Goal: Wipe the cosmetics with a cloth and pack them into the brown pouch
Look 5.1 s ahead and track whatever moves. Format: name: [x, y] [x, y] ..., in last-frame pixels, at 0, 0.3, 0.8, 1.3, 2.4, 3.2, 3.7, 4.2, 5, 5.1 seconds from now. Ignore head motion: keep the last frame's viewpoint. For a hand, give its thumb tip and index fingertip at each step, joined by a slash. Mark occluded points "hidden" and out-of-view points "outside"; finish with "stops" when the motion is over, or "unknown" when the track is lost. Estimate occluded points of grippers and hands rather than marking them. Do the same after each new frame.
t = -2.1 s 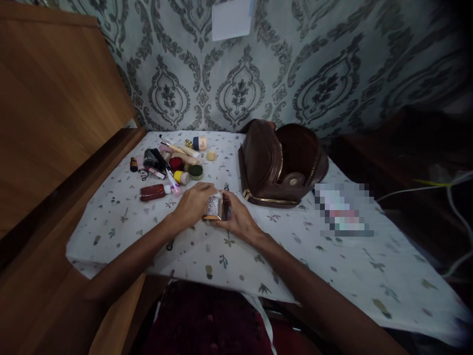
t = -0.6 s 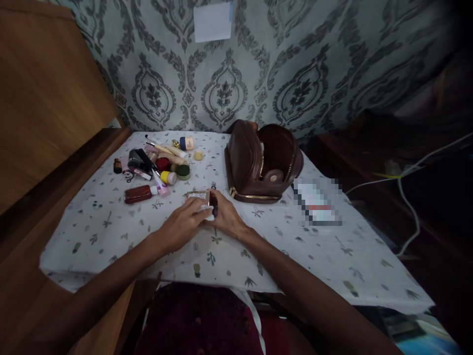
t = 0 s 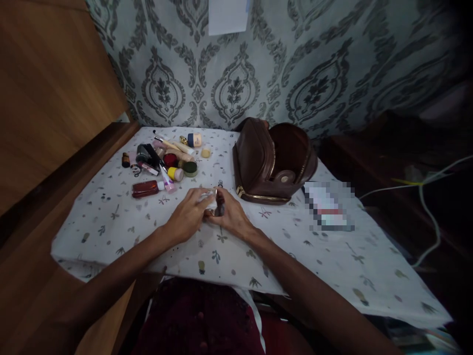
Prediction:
gold glitter-topped square compact: [210, 199] [205, 202] [204, 199] [205, 200] [215, 202] [208, 203] [213, 196] [213, 204] [219, 207] [217, 205]
white wiping cloth: [209, 203] [191, 194] [213, 221] [190, 215] [220, 205] [192, 199] [193, 205] [192, 203] [198, 210] [196, 210]
left hand: [200, 207]/[216, 196] [189, 205]/[203, 192] [197, 229]/[219, 216] [183, 219]/[197, 216] [207, 204]/[223, 198] [190, 199]/[196, 187] [192, 201]/[187, 212] [190, 202]/[194, 195] [192, 215]/[198, 214] [194, 212]/[196, 212]
right hand: [206, 215]/[211, 188] [205, 216]/[211, 189] [210, 211]/[212, 189] [206, 215]/[212, 185] [210, 210]/[209, 201] [209, 208]/[206, 196] [217, 197]/[219, 189] [205, 212]/[211, 202] [217, 200]/[217, 196] [221, 195]/[220, 192]

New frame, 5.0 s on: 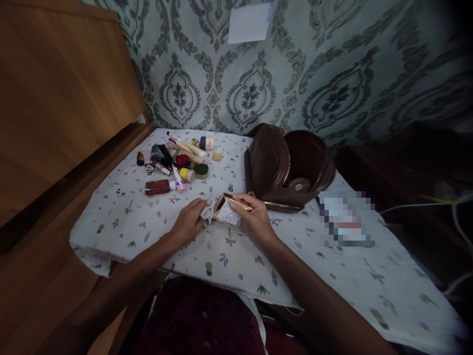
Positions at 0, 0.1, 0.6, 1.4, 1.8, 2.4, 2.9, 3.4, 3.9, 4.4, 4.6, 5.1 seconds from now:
gold glitter-topped square compact: [230, 210] [228, 208] [222, 206] [235, 199] [228, 203] [231, 198] [233, 210] [317, 157] [315, 138] [300, 142] hidden hidden
white wiping cloth: [208, 211] [206, 211] [204, 204] [211, 206] [207, 199] [214, 212] [212, 209] [207, 195] [208, 203] stops
left hand: [201, 216]/[208, 215] [204, 213]/[206, 214] [209, 198]/[206, 200] [204, 210]/[215, 204] [207, 201]/[206, 200] [216, 208]/[218, 206] [218, 208]/[221, 201] [211, 195]/[214, 189] [212, 201]/[211, 195] [210, 205]/[212, 199] stops
right hand: [229, 203]/[228, 199] [233, 198]/[231, 196] [227, 204]/[229, 199] [237, 197]/[240, 193] [230, 202]/[230, 198] [234, 202]/[228, 197] [232, 223]/[224, 202] [337, 151]/[297, 154] [311, 136]/[314, 146] [302, 146]/[296, 141] [299, 152]/[294, 146] [302, 156]/[295, 149]

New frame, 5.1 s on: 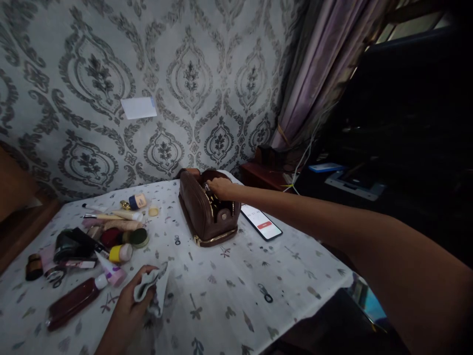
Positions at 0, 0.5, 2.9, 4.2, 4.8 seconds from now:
white wiping cloth: [153, 287] [154, 288] [162, 292] [160, 291] [164, 290]
left hand: [154, 286]/[158, 273] [155, 285]/[159, 271] [162, 284]/[163, 274] stops
right hand: [215, 192]/[210, 187] [219, 196]/[212, 192] [208, 206]/[200, 200] [204, 191]/[204, 190] [215, 190]/[213, 188]

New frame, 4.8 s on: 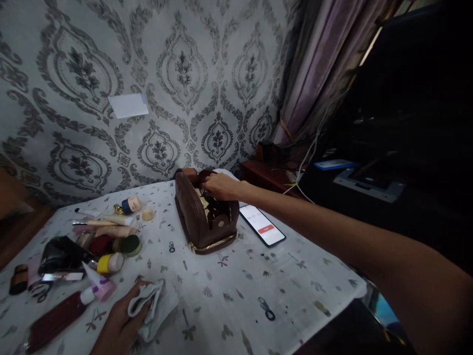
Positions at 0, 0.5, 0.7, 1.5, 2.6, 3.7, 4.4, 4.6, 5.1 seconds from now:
white wiping cloth: [152, 306] [150, 303] [151, 304] [155, 307] [155, 308] [145, 300] [118, 295] [87, 291] [71, 237]
left hand: [152, 300]/[154, 285] [147, 296]/[146, 283] [149, 297]/[150, 282] [152, 299]/[154, 286] [149, 304]/[157, 296] [141, 295]/[141, 300] [111, 295]/[116, 287] [70, 300]/[79, 282] [84, 242]/[79, 234]
right hand: [210, 192]/[209, 190] [208, 195]/[207, 194] [212, 194]/[210, 193] [212, 197]/[210, 193] [218, 223]/[226, 231] [154, 278]/[147, 269] [134, 300]/[130, 286] [133, 301]/[130, 297] [134, 301]/[129, 303]

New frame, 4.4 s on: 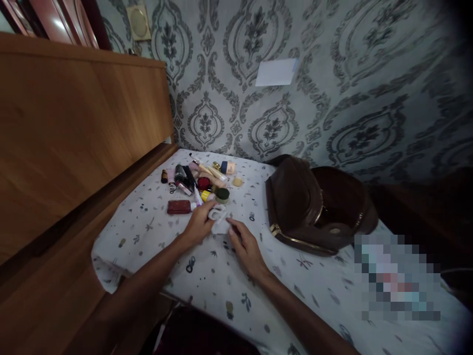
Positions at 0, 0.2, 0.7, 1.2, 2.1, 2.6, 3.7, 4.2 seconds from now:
white wiping cloth: [220, 219] [205, 204] [193, 168] [191, 171] [203, 175] [209, 201] [227, 230] [224, 224]
glass foundation bottle with black cap: [185, 175] [185, 175] hidden hidden [212, 187] [233, 217] [246, 221] [238, 229]
left hand: [218, 216]/[222, 214] [197, 202]/[203, 196] [198, 175]/[196, 169] [197, 173]/[188, 168] [218, 169]/[212, 169] [210, 193]/[210, 187] [240, 227]/[235, 220] [229, 215]/[228, 201]
right hand: [230, 229]/[225, 220] [229, 230]/[223, 226] [230, 230]/[223, 229] [231, 230]/[224, 232] [231, 230]/[229, 217] [234, 230]/[234, 221] [245, 223]/[240, 215] [237, 228]/[236, 230]

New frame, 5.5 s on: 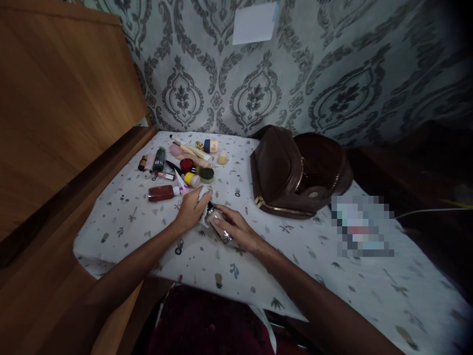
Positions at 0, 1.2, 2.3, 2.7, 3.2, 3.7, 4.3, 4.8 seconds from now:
white wiping cloth: [205, 201] [214, 207] [205, 203] [224, 209] [200, 193] [216, 207] [198, 205] [204, 211]
glass foundation bottle with black cap: [219, 225] [222, 215] [220, 206] [228, 215] [215, 209] [225, 213] [214, 211] [213, 209]
left hand: [211, 192]/[208, 201] [217, 198]/[220, 188] [203, 183]/[206, 182] [223, 207]/[230, 199] [204, 183]/[204, 191] [219, 200]/[225, 194] [207, 185]/[211, 189] [210, 187]/[214, 191]
right hand: [212, 220]/[206, 207] [217, 217]/[215, 208] [220, 217]/[218, 198] [221, 218]/[220, 208] [212, 219]/[215, 197] [222, 217]/[217, 203] [215, 219]/[211, 204] [213, 218]/[212, 207]

